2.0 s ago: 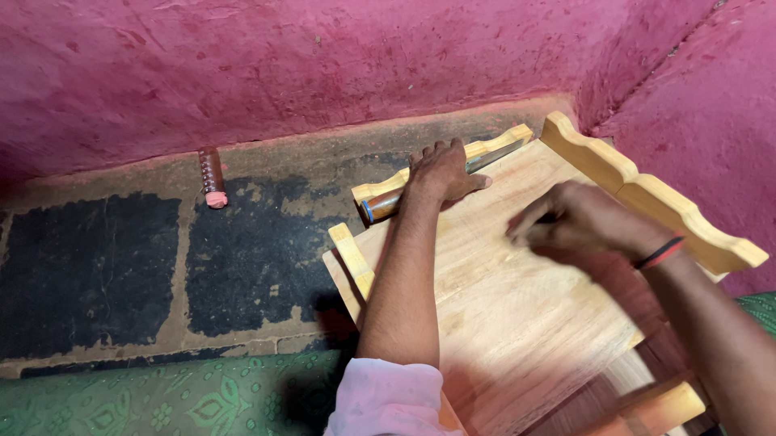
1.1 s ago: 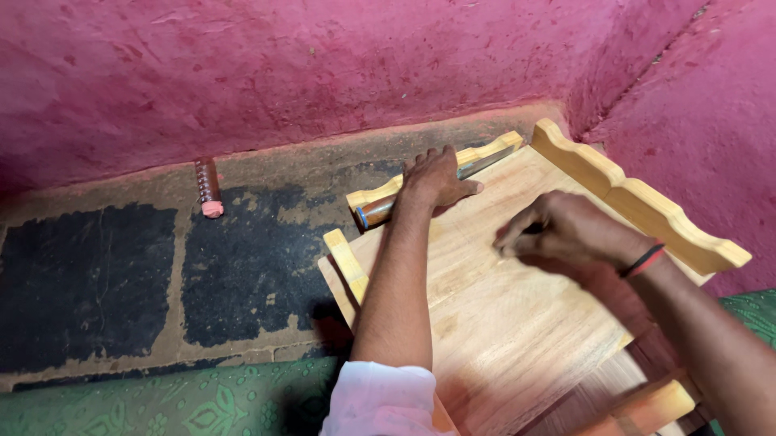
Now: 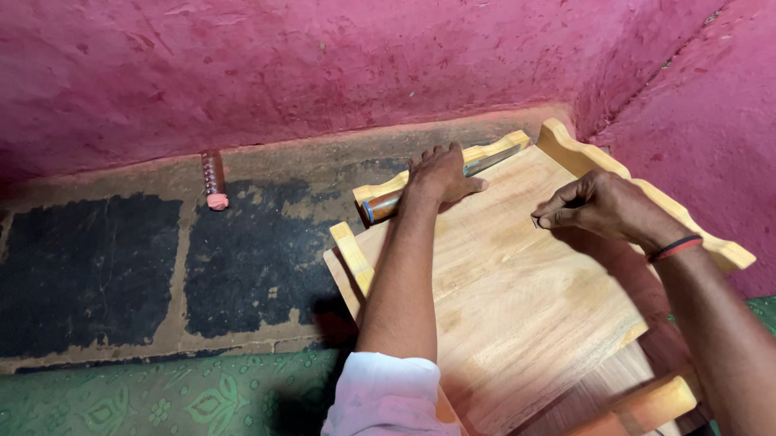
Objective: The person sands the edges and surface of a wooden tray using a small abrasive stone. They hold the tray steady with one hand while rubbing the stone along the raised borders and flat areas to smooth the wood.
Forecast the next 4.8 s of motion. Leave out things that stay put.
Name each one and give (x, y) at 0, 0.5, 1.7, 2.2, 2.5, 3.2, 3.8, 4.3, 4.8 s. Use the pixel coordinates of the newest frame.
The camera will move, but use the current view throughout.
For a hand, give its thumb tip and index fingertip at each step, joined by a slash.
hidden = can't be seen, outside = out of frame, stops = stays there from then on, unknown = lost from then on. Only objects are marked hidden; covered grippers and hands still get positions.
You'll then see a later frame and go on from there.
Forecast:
small abrasive stone: (537, 222) (540, 216) (489, 249) (506, 220) (483, 251) (535, 206) (508, 242) (499, 258) (498, 257)
right hand: (533, 223)/(530, 220) (537, 217)/(532, 215) (502, 245)/(503, 243) (514, 225)/(509, 224) (500, 250)/(499, 249) (530, 208)/(539, 206) (518, 244)/(518, 237) (514, 259)/(509, 254) (511, 256)/(509, 248)

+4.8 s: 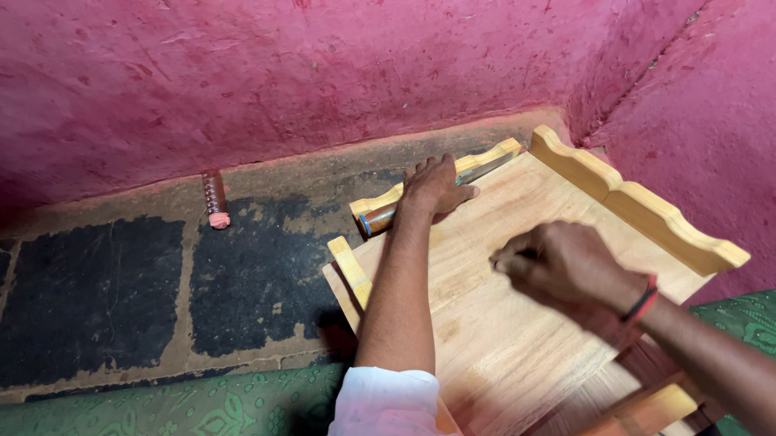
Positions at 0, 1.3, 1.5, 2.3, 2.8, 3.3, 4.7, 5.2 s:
small abrasive stone: (495, 264) (493, 260) (531, 215) (519, 219) (538, 212) (536, 216) (509, 238) (512, 239)
right hand: (507, 262)/(505, 254) (503, 258)/(508, 253) (527, 217)/(534, 216) (517, 221)/(524, 216) (530, 215)/(540, 212) (530, 220)/(537, 216) (518, 235)/(517, 234) (520, 240)/(517, 237)

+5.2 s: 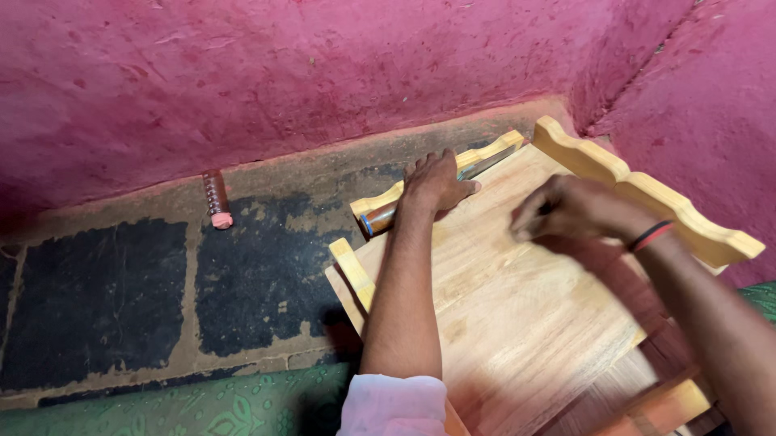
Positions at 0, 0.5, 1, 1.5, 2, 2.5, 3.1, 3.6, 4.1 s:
small abrasive stone: (517, 235) (509, 244) (515, 242) (500, 255) (503, 256) (500, 256) (499, 256) (483, 268) (474, 284)
right hand: (525, 235)/(522, 233) (520, 242)/(515, 237) (525, 240)/(518, 237) (515, 248)/(509, 244) (515, 250)/(510, 246) (509, 253)/(503, 250) (511, 253)/(504, 247) (496, 261)/(494, 261) (491, 279)/(488, 278)

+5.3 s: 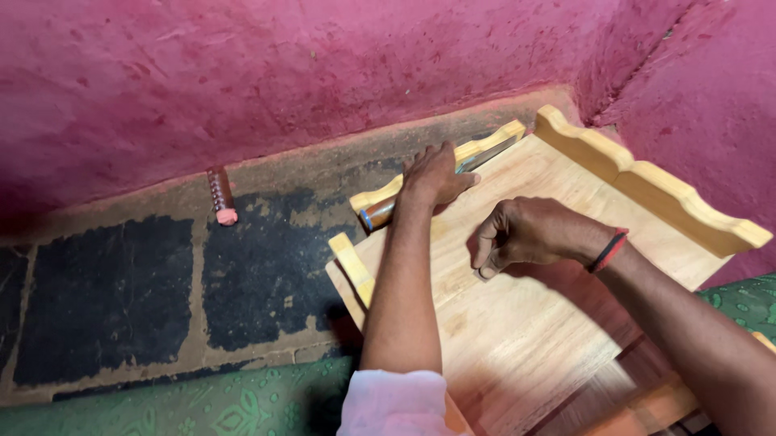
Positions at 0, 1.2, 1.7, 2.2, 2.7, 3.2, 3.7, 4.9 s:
small abrasive stone: (480, 274) (476, 267) (467, 259) (488, 236) (515, 205) (524, 195) (523, 217) (515, 223)
right hand: (494, 267)/(495, 267) (487, 261)/(485, 256) (482, 257)/(479, 255) (496, 240)/(494, 236) (515, 208)/(515, 206) (523, 197)/(523, 196) (531, 219)/(527, 214) (522, 224)/(517, 219)

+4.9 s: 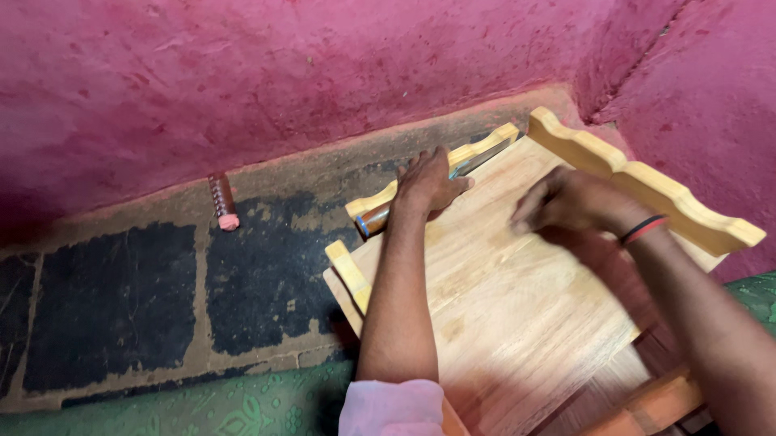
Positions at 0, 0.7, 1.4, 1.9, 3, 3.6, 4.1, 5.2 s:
small abrasive stone: (515, 228) (529, 209) (526, 209) (512, 219) (480, 247) (487, 240) (475, 252) (480, 238)
right hand: (522, 229)/(517, 224) (525, 211)/(524, 207) (527, 212)/(522, 209) (519, 218)/(514, 215) (490, 247)/(489, 241) (495, 241)/(492, 235) (488, 249)/(484, 247) (489, 235)/(489, 233)

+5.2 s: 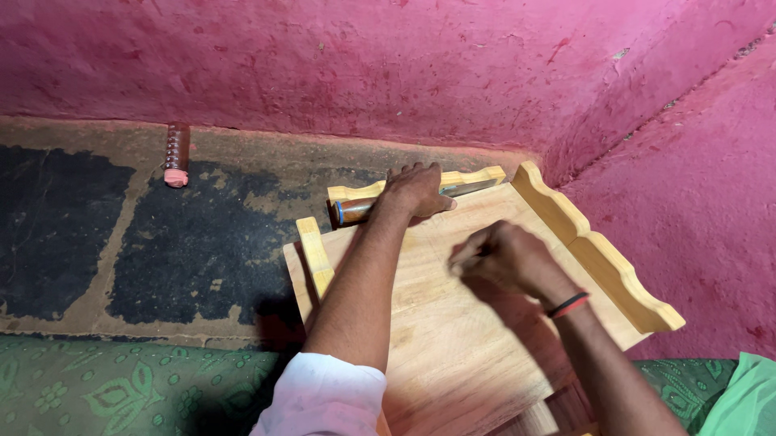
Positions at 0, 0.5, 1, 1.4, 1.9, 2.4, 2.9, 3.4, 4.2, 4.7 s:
small abrasive stone: (452, 269) (483, 255) (495, 246) (471, 258) (448, 274) (448, 272) (456, 265) (495, 252) (464, 275) (451, 282)
right hand: (461, 269)/(461, 268) (488, 257)/(490, 253) (494, 243)/(497, 240) (478, 262)/(478, 256) (458, 275)/(456, 270) (459, 273)/(459, 270) (468, 266)/(469, 265) (503, 252)/(504, 249) (474, 274)/(474, 269) (461, 283)/(462, 280)

